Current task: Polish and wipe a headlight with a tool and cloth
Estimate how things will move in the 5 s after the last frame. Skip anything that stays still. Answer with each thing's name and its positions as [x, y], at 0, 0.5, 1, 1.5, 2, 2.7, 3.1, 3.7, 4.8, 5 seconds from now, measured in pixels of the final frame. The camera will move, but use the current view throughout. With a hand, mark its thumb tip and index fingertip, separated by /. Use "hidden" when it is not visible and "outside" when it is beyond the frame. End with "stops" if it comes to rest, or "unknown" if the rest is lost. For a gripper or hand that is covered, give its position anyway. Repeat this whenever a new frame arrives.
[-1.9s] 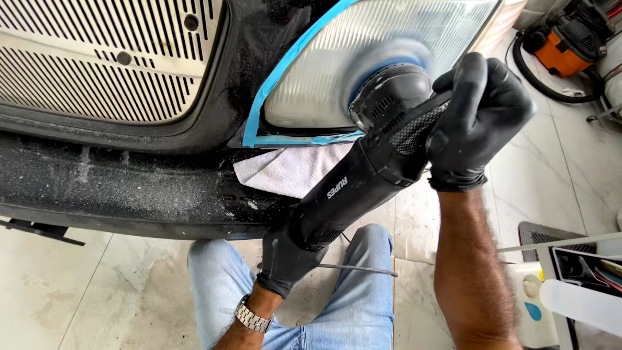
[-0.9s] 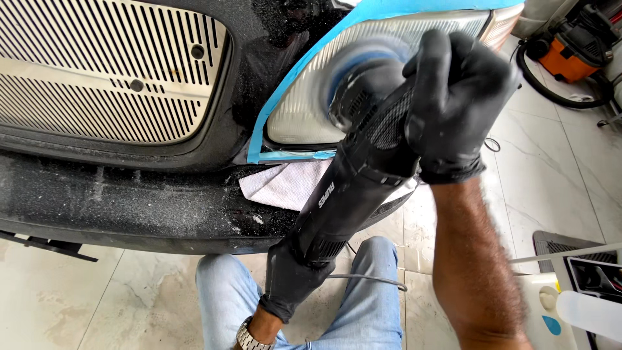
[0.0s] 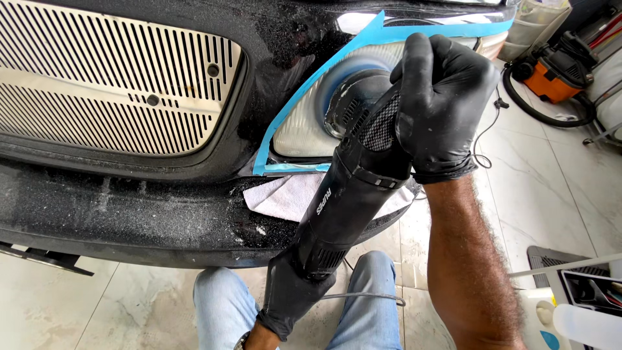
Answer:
right hand: [418, 36]/[398, 83] [416, 35]/[393, 82] [418, 37]/[395, 82] [422, 36]/[396, 84] [419, 38]/[395, 85] [419, 37]/[395, 83] [419, 37]/[395, 84] [422, 37]/[396, 84] [427, 41]/[398, 82] [442, 45]/[412, 83]

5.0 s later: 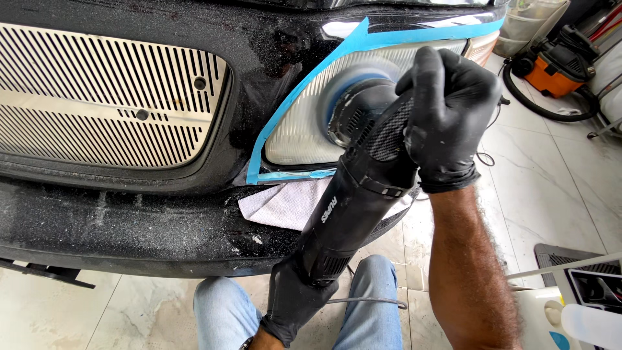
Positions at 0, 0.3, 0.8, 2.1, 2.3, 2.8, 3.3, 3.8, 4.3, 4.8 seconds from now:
black Rupes polisher: [359, 195] [384, 193] [372, 196] [391, 195] [377, 215] [357, 207] [344, 200] [343, 208] [345, 213] [366, 201]
left hand: [332, 277]/[315, 275] [356, 272]/[335, 260] [338, 280]/[321, 276] [358, 282]/[339, 272] [346, 298]/[330, 281] [331, 288]/[318, 282] [325, 289]/[313, 286] [327, 298]/[314, 292] [328, 301]/[317, 289] [332, 280]/[324, 266]
right hand: [425, 49]/[398, 87] [471, 47]/[441, 88] [449, 59]/[421, 94] [479, 51]/[451, 93] [449, 85]/[423, 121] [419, 67]/[400, 113] [398, 40]/[384, 89] [389, 55]/[380, 103] [390, 75]/[378, 119] [448, 72]/[421, 101]

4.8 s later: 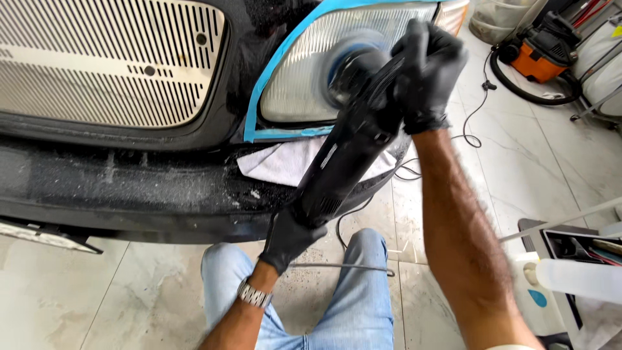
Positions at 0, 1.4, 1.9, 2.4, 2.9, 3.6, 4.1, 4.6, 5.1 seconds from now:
black Rupes polisher: [352, 147] [408, 150] [434, 120] [394, 146] [392, 144] [388, 140] [391, 131] [352, 129] [317, 156]
left hand: [325, 226]/[317, 216] [377, 236]/[361, 223] [392, 202]/[373, 190] [339, 216]/[328, 203] [334, 206]/[324, 191] [330, 203]/[320, 190] [333, 201]/[322, 190] [301, 213]/[289, 206] [280, 227]/[269, 212]
right hand: [414, 20]/[396, 51] [477, 37]/[461, 58] [521, 19]/[508, 40] [490, 65]/[461, 83] [494, 73]/[469, 91] [505, 68]/[466, 83] [503, 46]/[472, 66] [450, 20]/[435, 46] [401, 47]/[378, 76]

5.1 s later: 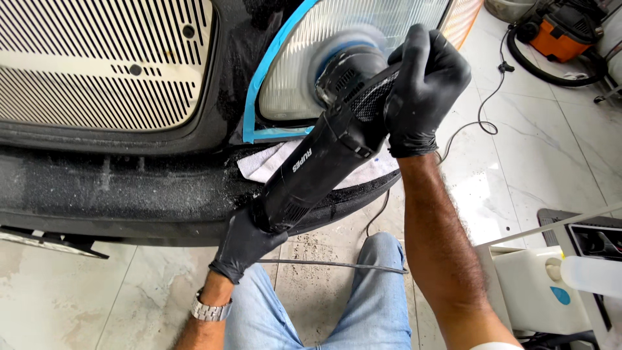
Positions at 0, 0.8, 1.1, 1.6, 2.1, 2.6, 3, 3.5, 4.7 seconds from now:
black Rupes polisher: [324, 156] [303, 159] [304, 151] [301, 159] [305, 136] [302, 129] [297, 135] [303, 159] [307, 164]
left hand: [286, 231]/[273, 215] [247, 228]/[224, 223] [247, 225]/[227, 217] [246, 228]/[222, 222] [255, 218]/[231, 229] [253, 208]/[237, 211] [240, 217]/[218, 220] [246, 220]/[229, 208] [225, 213]/[211, 220]
right hand: [420, 27]/[392, 63] [420, 64]/[393, 93] [428, 52]/[396, 81] [419, 66]/[391, 94] [426, 7]/[394, 46] [398, 17]/[405, 42] [387, 29]/[396, 58] [392, 58]/[399, 99] [401, 75]/[385, 98]

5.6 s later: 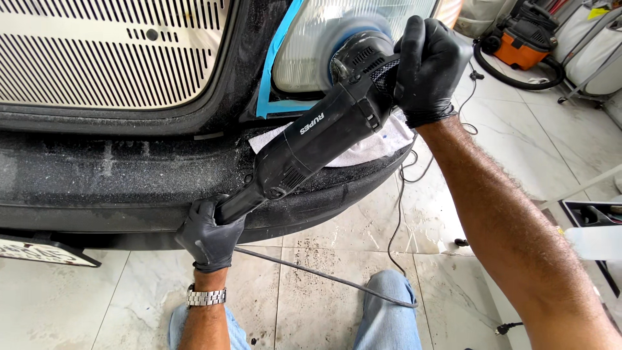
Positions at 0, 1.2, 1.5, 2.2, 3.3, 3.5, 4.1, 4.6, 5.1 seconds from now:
left hand: [235, 194]/[221, 209] [240, 196]/[228, 203] [243, 197]/[228, 202] [244, 196]/[229, 201] [248, 197]/[230, 200] stops

